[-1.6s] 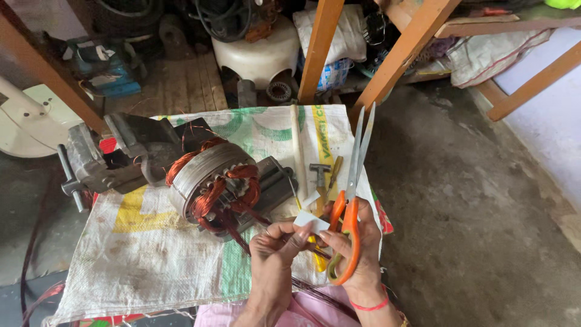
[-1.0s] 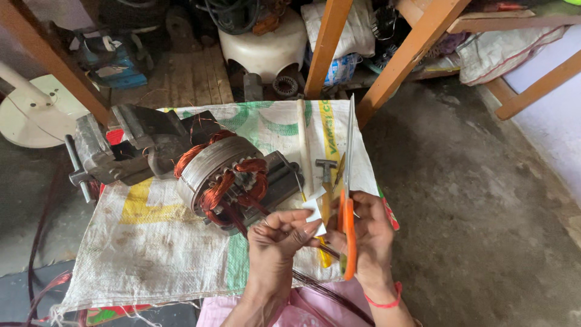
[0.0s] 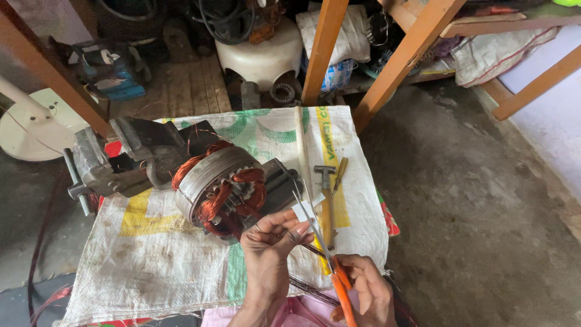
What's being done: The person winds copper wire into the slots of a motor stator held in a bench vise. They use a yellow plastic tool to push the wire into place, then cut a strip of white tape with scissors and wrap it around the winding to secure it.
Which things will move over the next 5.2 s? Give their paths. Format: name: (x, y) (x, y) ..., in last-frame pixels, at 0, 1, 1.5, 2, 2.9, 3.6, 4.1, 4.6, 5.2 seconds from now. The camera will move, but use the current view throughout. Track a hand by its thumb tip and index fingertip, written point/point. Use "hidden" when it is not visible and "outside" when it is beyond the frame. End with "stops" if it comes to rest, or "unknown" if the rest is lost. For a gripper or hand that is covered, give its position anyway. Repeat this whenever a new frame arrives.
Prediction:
orange-handled scissors: (330, 263) (334, 266) (340, 274) (340, 273) (341, 266) (324, 191) (302, 206) stops
small white insulation strip: (305, 214) (303, 218) (307, 222) (314, 231) (322, 238) (289, 271) (267, 261) (236, 248) (251, 286)
left hand: (303, 227)/(297, 214) (302, 229)/(297, 219) (302, 227)/(303, 219) (310, 226)/(309, 226) (321, 234)/(320, 240) (291, 279)/(288, 271) (281, 294)/(279, 279) (236, 275)/(236, 268) (252, 297)/(244, 276)
right hand: (332, 294)/(339, 258) (346, 302)/(346, 266) (347, 316)/(361, 279) (349, 311)/(359, 275) (353, 293)/(357, 264) (322, 204)/(335, 191) (281, 291)/(279, 276) (258, 272)/(249, 250) (260, 293)/(253, 279)

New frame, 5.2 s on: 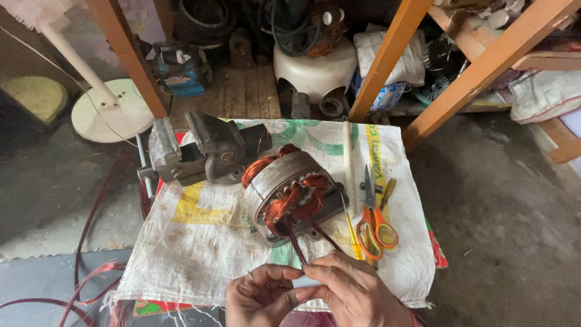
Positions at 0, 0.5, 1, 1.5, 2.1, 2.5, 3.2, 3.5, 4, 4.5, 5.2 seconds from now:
small white insulation strip: (305, 282) (298, 280) (302, 260) (311, 209) (311, 208) hidden hidden hidden hidden hidden hidden
left hand: (302, 293)/(296, 272) (300, 279)/(300, 273) (295, 262)/(298, 255) (240, 213)/(232, 195) (258, 186)/(265, 161) (267, 185)/(283, 164) (276, 175)/(287, 164) (276, 174)/(287, 162) (275, 175)/(286, 164) (277, 174)/(288, 160) (275, 176)/(287, 159)
right hand: (316, 290)/(314, 274) (310, 284)/(310, 273) (306, 262)/(308, 258) (316, 214)/(318, 211) (316, 212)/(313, 206) (317, 212)/(312, 204) (315, 210)/(308, 204) (315, 210)/(308, 204) (315, 210)/(309, 204) (315, 211)/(310, 202) (314, 221)/(310, 206)

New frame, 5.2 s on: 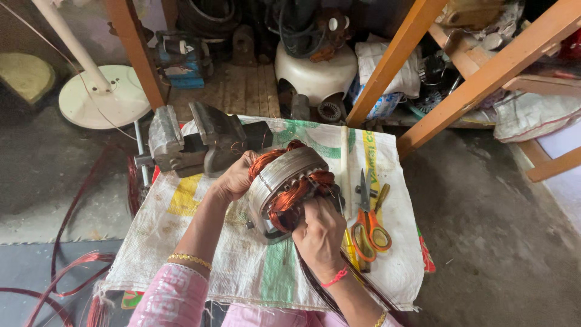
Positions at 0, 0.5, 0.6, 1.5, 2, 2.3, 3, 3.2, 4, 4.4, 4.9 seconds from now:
left hand: (273, 174)/(285, 158) (272, 174)/(280, 167) (270, 176)/(279, 166) (268, 176)/(276, 169) (267, 179)/(275, 170) (267, 180)/(275, 170) (267, 182)/(270, 180) stops
right hand: (309, 219)/(306, 204) (302, 214)/(302, 203) (300, 215)/(301, 202) (303, 214)/(303, 211) (297, 219)/(300, 209) (300, 219)/(303, 212) (304, 222)/(305, 213) (303, 221)/(304, 214) (303, 227)/(304, 214) (302, 220)/(301, 210) (303, 228)/(302, 222)

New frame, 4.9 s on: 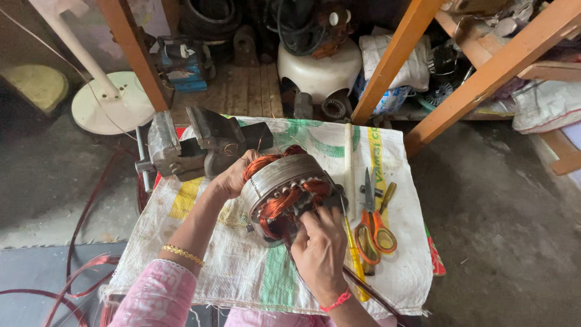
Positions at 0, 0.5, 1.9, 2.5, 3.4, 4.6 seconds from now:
left hand: (273, 179)/(276, 176) (273, 183)/(274, 177) (269, 174)/(271, 170) (270, 170)/(276, 168) (267, 174)/(272, 170) (264, 170)/(265, 156)
right hand: (307, 228)/(305, 222) (303, 226)/(304, 211) (301, 221)/(302, 212) (292, 222)/(296, 212) (303, 216)/(300, 212) (300, 217)/(306, 201)

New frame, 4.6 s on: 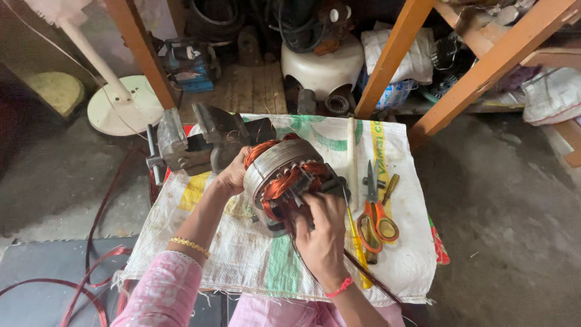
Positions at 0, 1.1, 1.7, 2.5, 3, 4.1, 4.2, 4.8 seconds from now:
left hand: (266, 169)/(267, 155) (267, 172)/(277, 158) (267, 173)/(277, 157) (269, 170)/(273, 160) (265, 174)/(275, 164) (266, 171)/(274, 161) (266, 172)/(273, 165) (264, 171)/(268, 166)
right hand: (301, 215)/(307, 199) (298, 215)/(302, 208) (299, 220)/(298, 213) (298, 210)/(296, 204) (296, 210)/(295, 196) (295, 210)/(289, 201) (294, 210)/(292, 199) (301, 210)/(303, 205)

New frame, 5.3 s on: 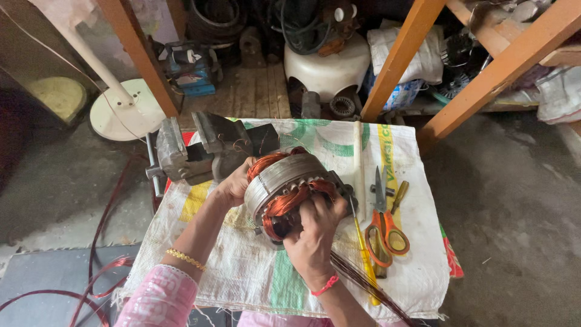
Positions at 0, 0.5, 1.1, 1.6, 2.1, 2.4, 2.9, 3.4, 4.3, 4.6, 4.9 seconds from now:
motor stator with copper windings: (290, 191) (287, 178) (286, 180) (287, 187) (289, 184) stops
left hand: (271, 180)/(285, 164) (269, 170)/(274, 163) (272, 172)/(280, 158) (270, 175)/(280, 158) (271, 171)/(284, 154) (270, 172)/(279, 164) (271, 171)/(278, 163) (269, 179)/(271, 173) (265, 167)/(264, 159) (269, 171)/(271, 166) (270, 173)/(272, 167)
right hand: (298, 224)/(301, 202) (304, 208)/(303, 200) (309, 211)/(298, 206) (311, 217)/(299, 208) (303, 211)/(302, 195) (304, 215)/(299, 196) (296, 213)/(294, 206) (295, 214)/(344, 170) (290, 207)/(320, 158) (290, 208)/(315, 159) (302, 194)/(315, 153)

